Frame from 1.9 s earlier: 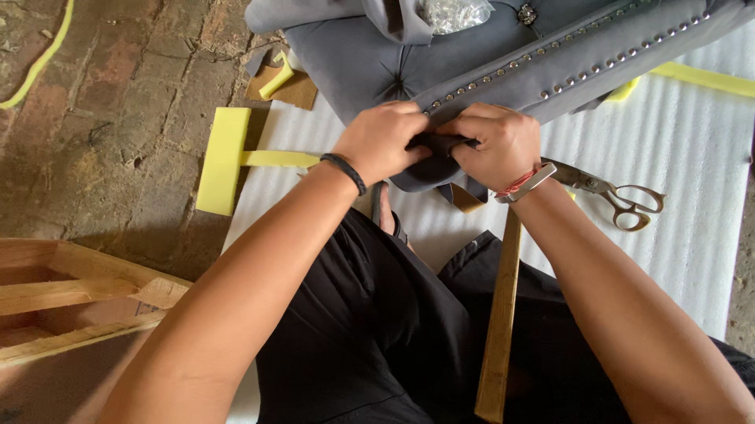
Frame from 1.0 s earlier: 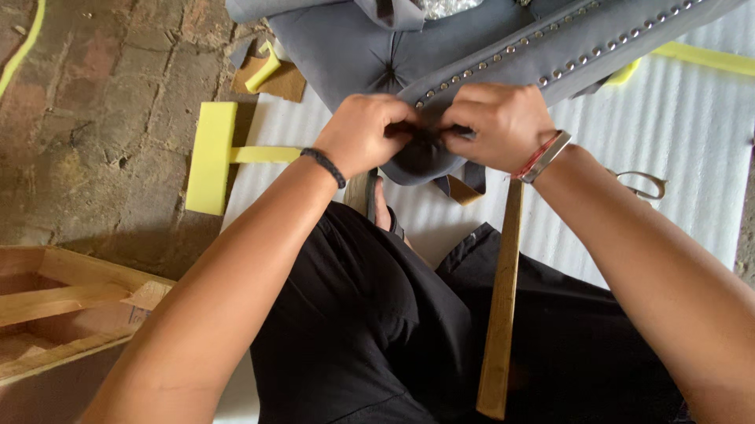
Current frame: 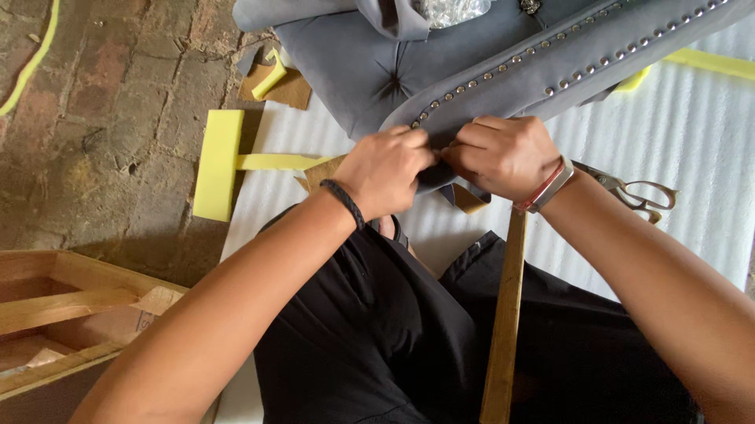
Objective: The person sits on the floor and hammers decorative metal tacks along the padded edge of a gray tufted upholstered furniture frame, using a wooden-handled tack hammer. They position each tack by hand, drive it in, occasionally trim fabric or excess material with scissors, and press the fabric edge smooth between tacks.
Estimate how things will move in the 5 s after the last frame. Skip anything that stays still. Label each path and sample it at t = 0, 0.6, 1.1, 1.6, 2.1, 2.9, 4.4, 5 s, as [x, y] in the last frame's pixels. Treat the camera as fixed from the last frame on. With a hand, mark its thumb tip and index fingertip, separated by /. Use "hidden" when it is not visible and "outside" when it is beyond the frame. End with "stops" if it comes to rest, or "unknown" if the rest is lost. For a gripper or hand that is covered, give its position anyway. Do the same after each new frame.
left hand: [408, 174]/[421, 169] [371, 114]/[380, 108] [407, 148]/[425, 147] [428, 156]/[434, 158] [436, 158]/[438, 163] [435, 153]/[444, 154] [442, 150]/[442, 130] [431, 156]/[418, 148]
right hand: [457, 159]/[455, 157] [466, 177]/[438, 159] [464, 179]/[440, 161] [524, 19]/outside outside [462, 141]/[464, 147] [453, 133]/[460, 128] [451, 157]/[449, 148]

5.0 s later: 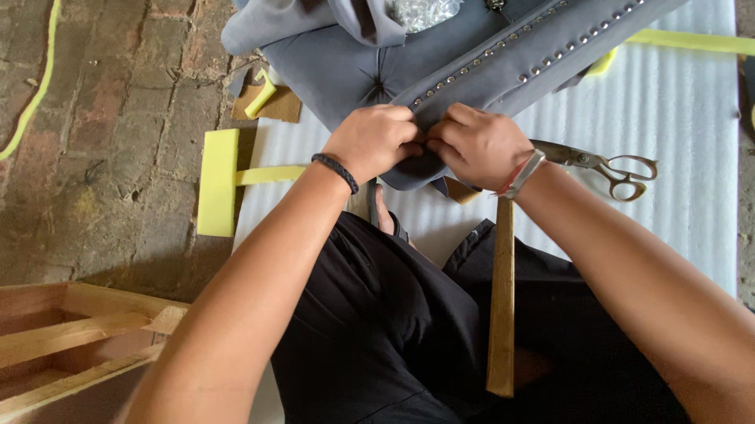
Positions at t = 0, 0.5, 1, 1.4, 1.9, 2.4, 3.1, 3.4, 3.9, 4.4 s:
wooden-handled tack hammer: [504, 271] [504, 271] [504, 271] [504, 271] [504, 271] [504, 271] [504, 271] [504, 271] [504, 271] [538, 288]
silver decorative tack: hidden hidden hidden [423, 138] [419, 134] hidden hidden hidden [427, 151] [431, 158]
left hand: [417, 150]/[404, 144] [419, 150]/[407, 141] [419, 144]/[407, 137] [417, 152]/[415, 136] [422, 145]/[406, 137] [423, 145]/[406, 135] [413, 158]/[402, 153] [418, 153]/[418, 144] [423, 153]/[427, 147] [430, 154]/[433, 147]
right hand: [436, 148]/[433, 140] [441, 151]/[440, 143] [438, 146]/[437, 138] [442, 143]/[437, 134] [440, 147]/[433, 134] [452, 139]/[430, 135] [443, 151]/[431, 148] [444, 153]/[436, 150] [469, 174]/[463, 154] [517, 275]/[532, 259]

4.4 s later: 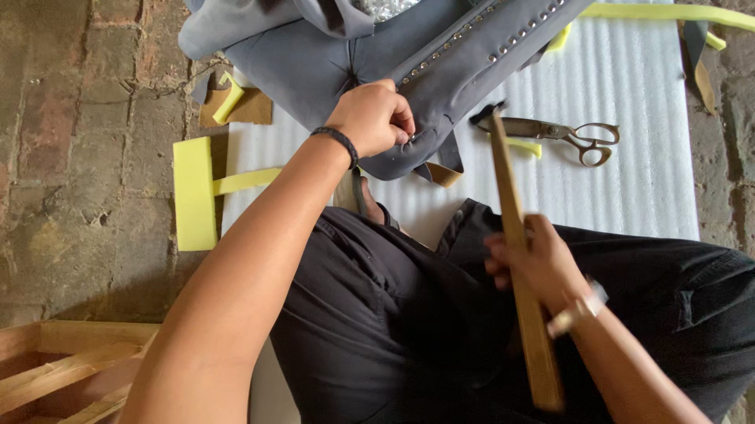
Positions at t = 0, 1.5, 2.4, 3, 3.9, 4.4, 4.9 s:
wooden-handled tack hammer: [519, 253] [518, 243] [533, 148] [556, 141] [538, 213] [506, 169] [482, 176]
left hand: [403, 138]/[406, 131] [397, 124]/[412, 110] [373, 106]/[386, 95] [377, 108]/[391, 96] [376, 110]/[391, 103] [387, 138]/[380, 141] [370, 133]/[372, 123]
right hand: [499, 244]/[511, 228] [511, 265]/[529, 259] [549, 200]/[560, 182] [575, 198]/[592, 176] [532, 244]/[551, 231] [491, 194]/[489, 174] [470, 214]/[503, 170]

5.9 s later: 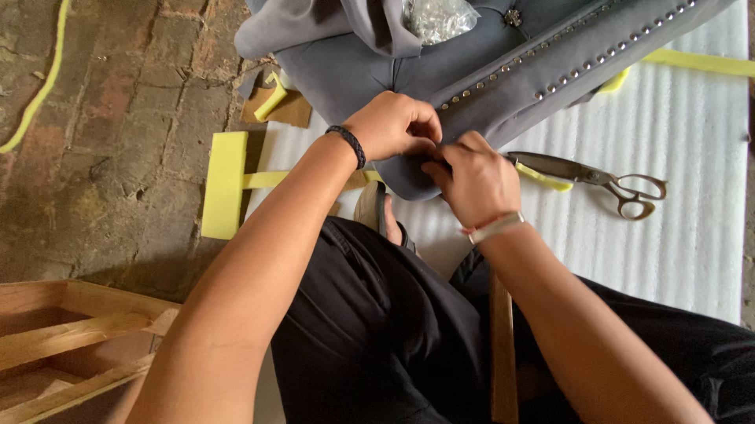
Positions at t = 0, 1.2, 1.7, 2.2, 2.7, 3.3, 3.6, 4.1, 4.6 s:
left hand: [430, 149]/[432, 139] [416, 164]/[412, 160] [397, 148]/[398, 138] [418, 149]/[411, 147] [390, 164]/[412, 159] [404, 140]/[376, 103] [388, 142]/[378, 109] [396, 129]/[395, 121] [453, 142]/[423, 122]
right hand: [428, 169]/[440, 162] [459, 193]/[463, 188] [445, 189]/[445, 168] [443, 173]/[442, 160] [438, 189]/[426, 160] [454, 161]/[436, 134] [429, 169]/[409, 143] [483, 143]/[472, 140] [476, 126]/[461, 100]

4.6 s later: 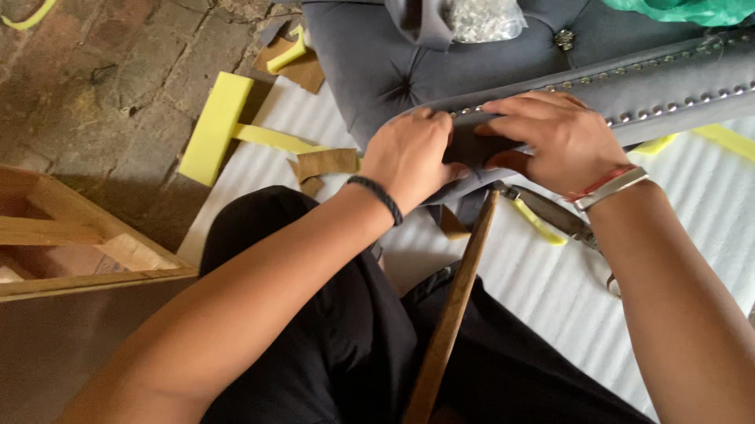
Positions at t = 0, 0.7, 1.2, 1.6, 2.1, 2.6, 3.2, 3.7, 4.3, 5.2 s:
left hand: [467, 169]/[442, 139] [459, 160]/[459, 151] [474, 165]/[466, 160] [471, 179]/[474, 177] [484, 182]/[524, 138] [491, 290]/[523, 264] [452, 160]/[441, 156] [438, 194]/[453, 177] [420, 199]/[454, 147] [431, 291]/[436, 287]
right hand: [497, 160]/[489, 127] [497, 167]/[495, 125] [499, 146]/[491, 132] [551, 174]/[517, 147] [553, 200]/[566, 154] [508, 208]/[531, 146] [503, 201]/[525, 137] [480, 196]/[471, 143] [491, 200]/[473, 150] [494, 193]/[471, 152]

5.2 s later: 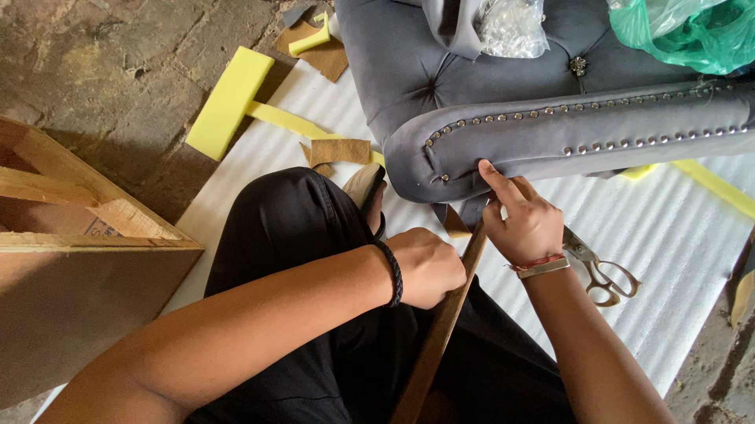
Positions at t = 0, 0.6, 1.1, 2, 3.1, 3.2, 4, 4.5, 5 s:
left hand: [432, 286]/[436, 283] [465, 165]/[462, 163] [475, 172]/[482, 163] [485, 182]/[497, 178] [543, 185]/[545, 183] [547, 179]/[546, 173] [555, 186]/[552, 179] [548, 180]/[553, 170] [545, 185]/[547, 176]
right hand: [498, 201]/[484, 161] [493, 209]/[482, 167] [496, 211]/[483, 174] [606, 84]/[609, 86] [567, 172]/[562, 187] [566, 173]/[561, 187] [562, 206]/[544, 209] [564, 177]/[552, 181] [542, 235]/[526, 237]

